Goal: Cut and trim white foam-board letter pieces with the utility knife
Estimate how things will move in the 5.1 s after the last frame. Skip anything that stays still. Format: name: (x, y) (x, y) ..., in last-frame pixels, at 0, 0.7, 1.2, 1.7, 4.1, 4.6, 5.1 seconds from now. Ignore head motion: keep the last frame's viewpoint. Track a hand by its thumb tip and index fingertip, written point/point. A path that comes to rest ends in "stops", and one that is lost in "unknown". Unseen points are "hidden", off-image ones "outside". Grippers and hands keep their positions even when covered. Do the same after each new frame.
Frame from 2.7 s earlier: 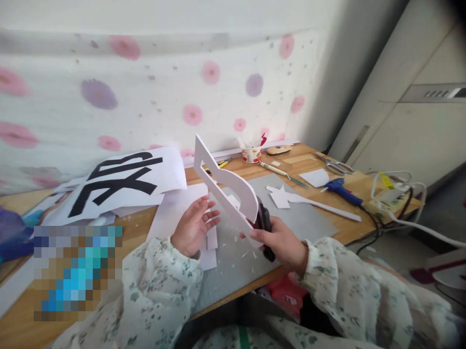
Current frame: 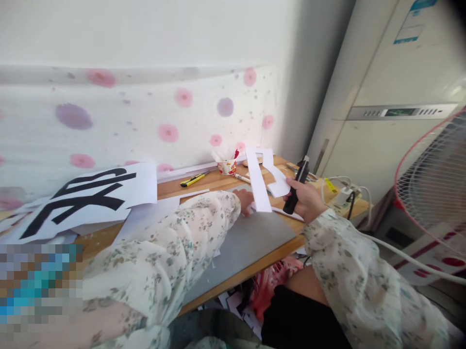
white foam-board letter cutout: (264, 177) (271, 180) (266, 184) (264, 187) (270, 187) (257, 200) (244, 213)
black utility knife: (296, 186) (305, 187) (300, 190) (299, 190) (306, 191) (251, 215) (198, 238)
large white foam-board sheet: (148, 219) (148, 219) (148, 219) (148, 219) (148, 219) (148, 219) (159, 235)
curved white foam scrap: (207, 218) (207, 218) (211, 245) (219, 236) hidden hidden hidden
long white foam offcut strip: (280, 211) (217, 226) (233, 231) (237, 223) hidden hidden hidden
left hand: (260, 195)/(260, 194) (236, 201)/(237, 196) (189, 256)/(217, 216) (215, 244)/(235, 212) unknown

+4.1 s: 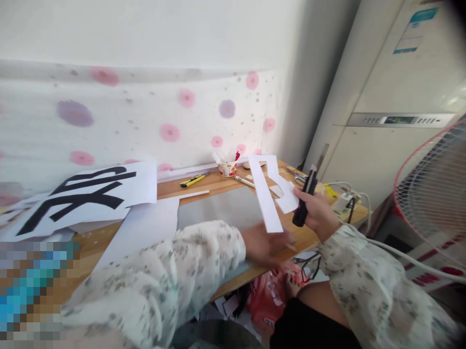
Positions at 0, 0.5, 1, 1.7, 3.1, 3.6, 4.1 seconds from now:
white foam-board letter cutout: (270, 191) (257, 204) (244, 216) (240, 207) (226, 214) stops
black utility knife: (306, 197) (251, 219) (197, 240) (242, 228) (233, 249) (229, 238) (226, 226)
large white foam-board sheet: (142, 233) (142, 233) (156, 245) (175, 261) (173, 253) (175, 256) (177, 254)

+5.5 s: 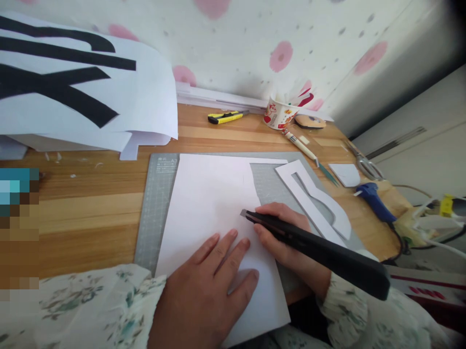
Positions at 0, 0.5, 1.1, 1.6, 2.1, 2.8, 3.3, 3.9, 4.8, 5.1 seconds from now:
black utility knife: (317, 249) (319, 261) (327, 267) (324, 254) (322, 256) (331, 266) (342, 278) (359, 295) (386, 324) (393, 294)
left hand: (225, 330)/(255, 278) (218, 345)/(256, 276) (219, 345)/(254, 277) (223, 344)/(254, 279) (225, 346)/(254, 279) (217, 346)/(256, 278) (212, 345)/(255, 276) (215, 345)/(256, 276) (224, 336)/(257, 272) (216, 341)/(256, 273)
right hand: (260, 226)/(258, 217) (260, 232)/(258, 221) (265, 237)/(262, 226) (263, 230)/(260, 219) (262, 231)/(258, 220) (268, 238)/(262, 226) (273, 245)/(268, 232) (279, 255)/(275, 240) (295, 276)/(291, 259) (303, 261)/(301, 251)

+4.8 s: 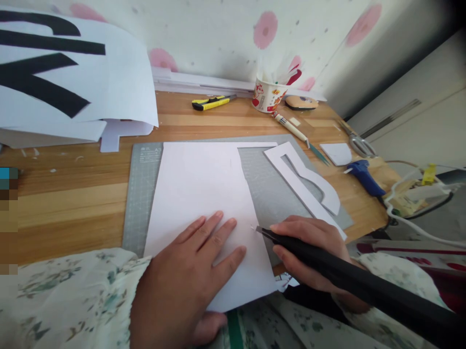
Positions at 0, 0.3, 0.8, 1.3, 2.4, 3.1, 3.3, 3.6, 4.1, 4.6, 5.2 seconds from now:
black utility knife: (357, 281) (364, 254) (296, 221) (298, 222) (296, 231) (312, 245) (316, 248) (325, 260) (345, 282) (367, 302) (317, 211)
left hand: (215, 307)/(245, 250) (208, 312)/(245, 251) (213, 317)/(244, 252) (218, 317)/(243, 253) (229, 322)/(245, 254) (228, 318)/(246, 253) (227, 319)/(246, 253) (226, 317)/(245, 251) (226, 316)/(245, 253) (227, 317)/(245, 253) (223, 309)/(240, 248)
right hand: (279, 250)/(273, 234) (285, 235)/(282, 225) (243, 207)/(239, 196) (244, 208)/(241, 198) (242, 213)/(238, 202) (255, 223)/(248, 210) (257, 224)/(250, 213) (261, 230)/(254, 219) (273, 244)/(263, 229) (285, 259)/(276, 245) (256, 205)/(255, 189)

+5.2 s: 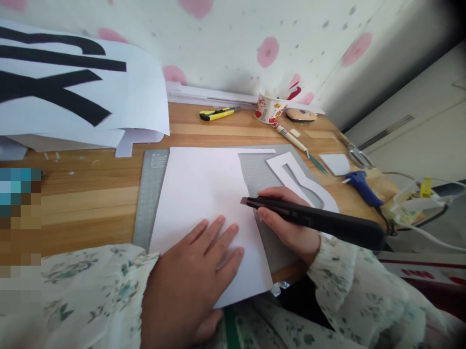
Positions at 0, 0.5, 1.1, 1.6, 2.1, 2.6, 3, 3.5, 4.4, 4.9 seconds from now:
white foam-board letter cutout: (301, 184) (301, 184) (301, 184) (301, 184) (301, 184) (301, 184) (301, 184) (301, 184) (301, 184) (315, 193)
black utility knife: (317, 218) (294, 218) (292, 220) (295, 232) (323, 260) (352, 294) (353, 311) (370, 264) (291, 261) (338, 210)
large white foam-board sheet: (208, 218) (208, 218) (208, 218) (208, 218) (208, 218) (208, 218) (208, 218) (208, 218) (180, 231) (174, 212)
left hand: (226, 313)/(243, 253) (226, 309)/(242, 255) (228, 305)/(243, 253) (234, 311)/(243, 253) (228, 313)/(243, 253) (226, 310)/(242, 253) (226, 311)/(242, 253) (228, 311)/(241, 261) (163, 212)/(163, 191) (198, 275)/(217, 228)
right hand: (259, 211)/(258, 196) (244, 209)/(242, 197) (243, 210)/(240, 199) (245, 218)/(243, 206) (262, 234)/(258, 223) (276, 253)/(271, 238) (284, 263)/(278, 248) (291, 241)/(289, 227) (231, 290)/(227, 262) (289, 204)/(284, 195)

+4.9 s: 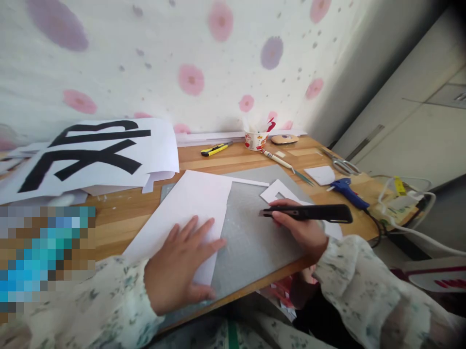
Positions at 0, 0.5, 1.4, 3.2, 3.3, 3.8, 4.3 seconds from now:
white foam-board letter cutout: (295, 202) (320, 205) (316, 205) stops
black utility knife: (309, 212) (279, 215) (281, 245) hidden (281, 206) (293, 217) (275, 181)
large white foam-board sheet: (186, 228) (183, 230) (189, 232) (196, 234) (194, 233) (200, 225) (209, 227)
left hand: (206, 282)/(220, 240) (161, 325)/(201, 299) (193, 219)/(188, 198) (225, 293)/(236, 283) (223, 290)/(234, 284) (209, 266)/(226, 255) (213, 262)/(223, 259)
right hand: (272, 213)/(270, 206) (267, 202)/(262, 188) (274, 225)/(262, 219) unknown

